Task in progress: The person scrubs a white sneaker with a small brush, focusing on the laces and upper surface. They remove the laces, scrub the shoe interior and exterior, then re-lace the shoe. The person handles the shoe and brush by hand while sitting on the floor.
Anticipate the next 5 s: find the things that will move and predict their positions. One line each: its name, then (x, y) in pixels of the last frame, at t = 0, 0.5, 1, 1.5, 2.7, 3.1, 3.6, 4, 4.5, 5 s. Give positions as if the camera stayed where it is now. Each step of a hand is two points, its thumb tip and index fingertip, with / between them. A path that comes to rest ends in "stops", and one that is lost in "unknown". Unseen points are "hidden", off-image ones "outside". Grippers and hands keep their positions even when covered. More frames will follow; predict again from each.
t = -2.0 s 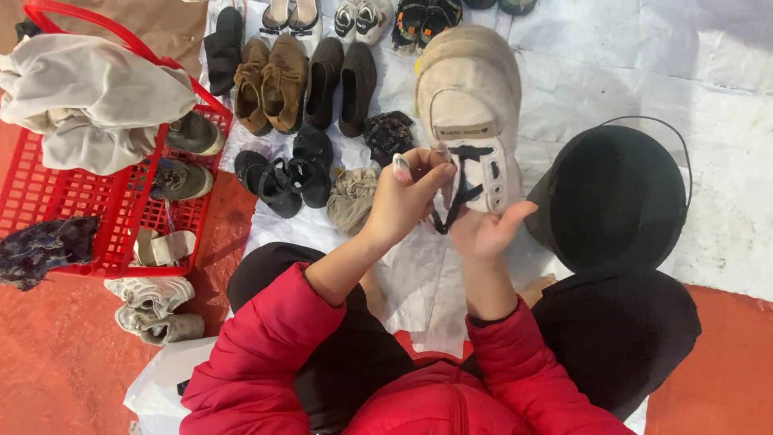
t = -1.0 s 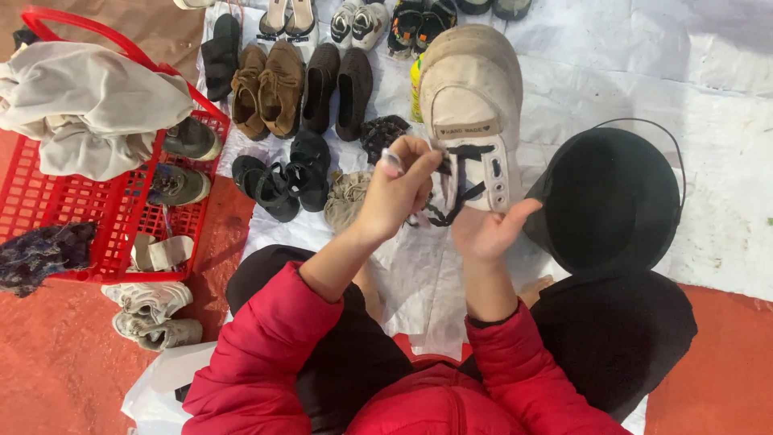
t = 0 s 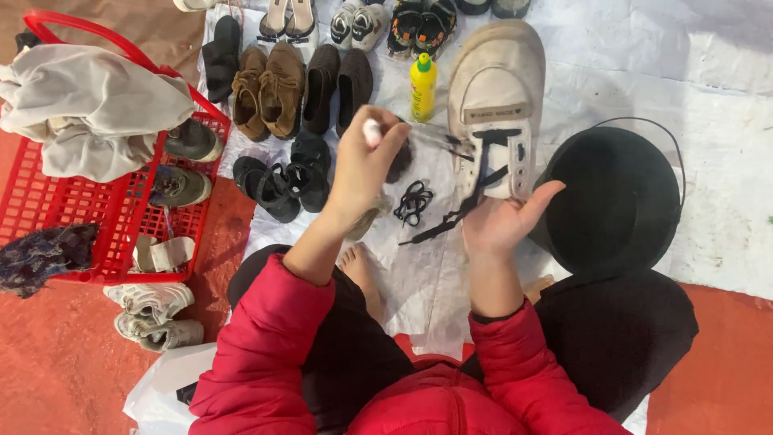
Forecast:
white sneaker: (496, 117) (476, 122) (484, 121) (449, 142) (451, 153) (455, 150) (446, 150) (440, 161) (463, 126) (452, 124)
small white and purple brush: (372, 132) (397, 177) (357, 155) (384, 164) (379, 155) (377, 154) (329, 133) (365, 150) (410, 183) (405, 183)
black shoelace: (475, 173) (471, 174) (473, 167) (442, 193) (445, 192) (446, 187) (425, 153) (424, 180) (458, 172) (466, 171)
left hand: (404, 129)/(396, 126) (441, 171)/(447, 167) (382, 136)/(393, 100) (445, 168)/(445, 170) (454, 179)/(450, 164) (452, 170)/(451, 132) (348, 124)/(345, 73) (413, 143)/(415, 144) (445, 177)/(455, 146) (450, 176)/(464, 162)
right hand: (562, 184)/(515, 130) (546, 187)/(492, 136) (555, 177)/(502, 124) (490, 172)/(445, 146) (472, 169)/(442, 155) (479, 165)/(453, 146) (479, 166)/(449, 154) (471, 161)/(433, 153) (516, 171)/(480, 137) (492, 202)/(469, 198)

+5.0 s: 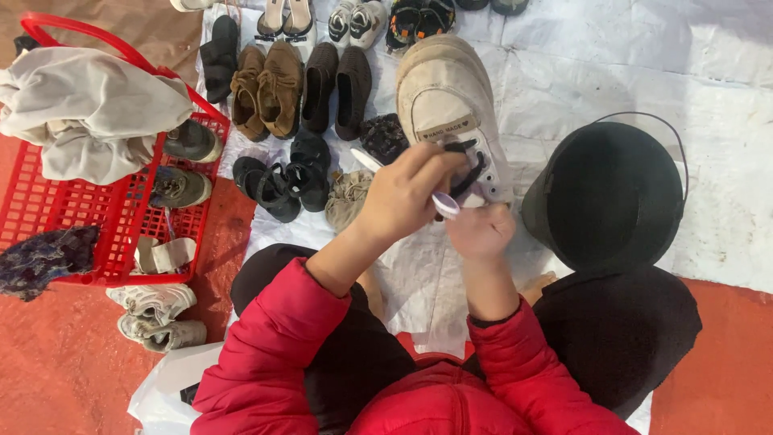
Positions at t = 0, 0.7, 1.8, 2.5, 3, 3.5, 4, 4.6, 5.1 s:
white sneaker: (452, 121) (448, 124) (478, 122) (482, 125) (465, 136) (457, 142) (477, 130) (474, 128) (481, 131)
small white and purple brush: (405, 181) (403, 183) (420, 223) (437, 246) (448, 218) (446, 179) (449, 269) (417, 210) (454, 221)
black shoelace: (466, 169) (463, 167) (486, 173) (488, 173) (475, 155) (472, 157) (473, 176) (472, 191) (473, 188)
left hand: (451, 174)/(465, 160) (436, 192)/(446, 187) (455, 234)/(484, 228) (464, 294)/(450, 289) (454, 227)/(463, 207) (463, 183)/(444, 168) (484, 279)/(494, 286) (446, 196)/(473, 180) (465, 205)/(475, 198)
right hand: (493, 200)/(470, 197) (471, 176)/(463, 151) (496, 167)/(499, 160) (510, 182)/(515, 158) (498, 157)/(476, 167) (465, 179)/(473, 173) (512, 152)/(510, 162) (507, 168)/(492, 160) (497, 170)/(488, 181)

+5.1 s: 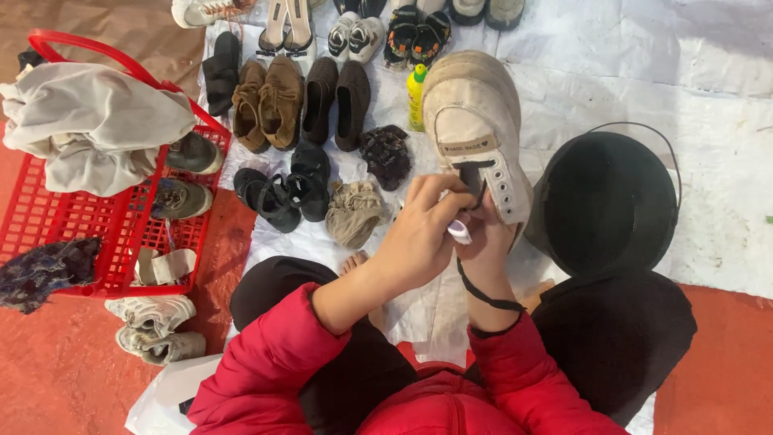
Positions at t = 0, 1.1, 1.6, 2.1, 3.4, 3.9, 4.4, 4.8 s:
white sneaker: (476, 140) (523, 132) (528, 135) (531, 133) (513, 134) (511, 152) (528, 136) (524, 139)
small white and purple brush: (452, 228) (477, 304) (480, 325) (473, 352) (228, 141) (137, 159) (182, 166) (341, 160)
black shoelace: (470, 196) (505, 205) (504, 203) (507, 223) (353, 127) (122, 166) (205, 177) (373, 179)
left hand: (462, 213)/(472, 205) (493, 309)/(508, 302) (499, 328)/(517, 327) (474, 350)/(494, 356) (187, 108)/(181, 116) (33, 201)/(70, 159) (184, 136)/(175, 132) (355, 160)/(361, 142)
right hand: (493, 177)/(484, 189) (528, 159)/(509, 150) (538, 154)/(519, 138) (546, 173)/(542, 143) (543, 158)/(532, 136) (546, 170)/(538, 147) (587, 158)/(551, 127) (578, 150)/(554, 136)

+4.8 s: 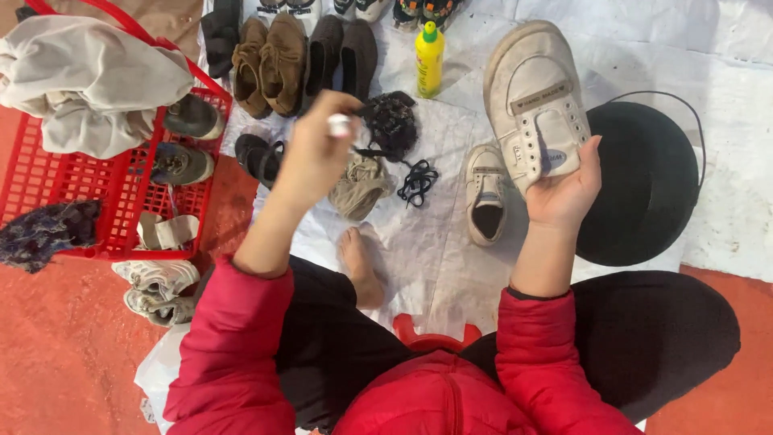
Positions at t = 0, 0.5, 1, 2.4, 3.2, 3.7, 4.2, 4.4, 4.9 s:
white sneaker: (539, 109) (533, 126) (503, 145) (437, 171) (442, 181) stops
small white and purple brush: (339, 126) (390, 204) (414, 196) (179, 64) (428, 53) (459, 1) (414, 29) (397, 40) (408, 84)
black shoelace: (372, 147) (424, 180) (426, 188) (232, 88) (297, 145) stops
black shoelace: (418, 182) (418, 182) (422, 188) (236, 93) (299, 150) stops
left hand: (355, 126)/(360, 106) (421, 203)/(424, 200) (425, 198)/(423, 201) (189, 62)/(203, 52) (415, 3)/(429, 8) outside unknown
right hand: (596, 121)/(571, 105) (579, 152)/(562, 121) (549, 154)/(521, 132) (467, 169)/(441, 164) (421, 171)/(357, 154) (381, 207)/(375, 180) (391, 200)/(377, 181) (380, 219)/(377, 216) (382, 210)/(362, 221)

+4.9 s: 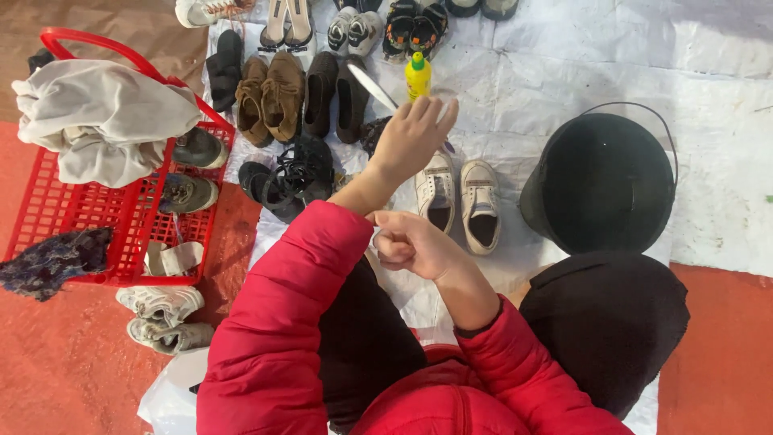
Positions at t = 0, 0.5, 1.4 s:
small white and purple brush: (399, 106) (392, 116) (356, 100)
left hand: (438, 125)/(452, 102) (398, 69)/(410, 70) (366, 140)/(364, 127)
right hand: (381, 219)/(363, 230) (446, 152)/(460, 135) (482, 229)/(505, 233)

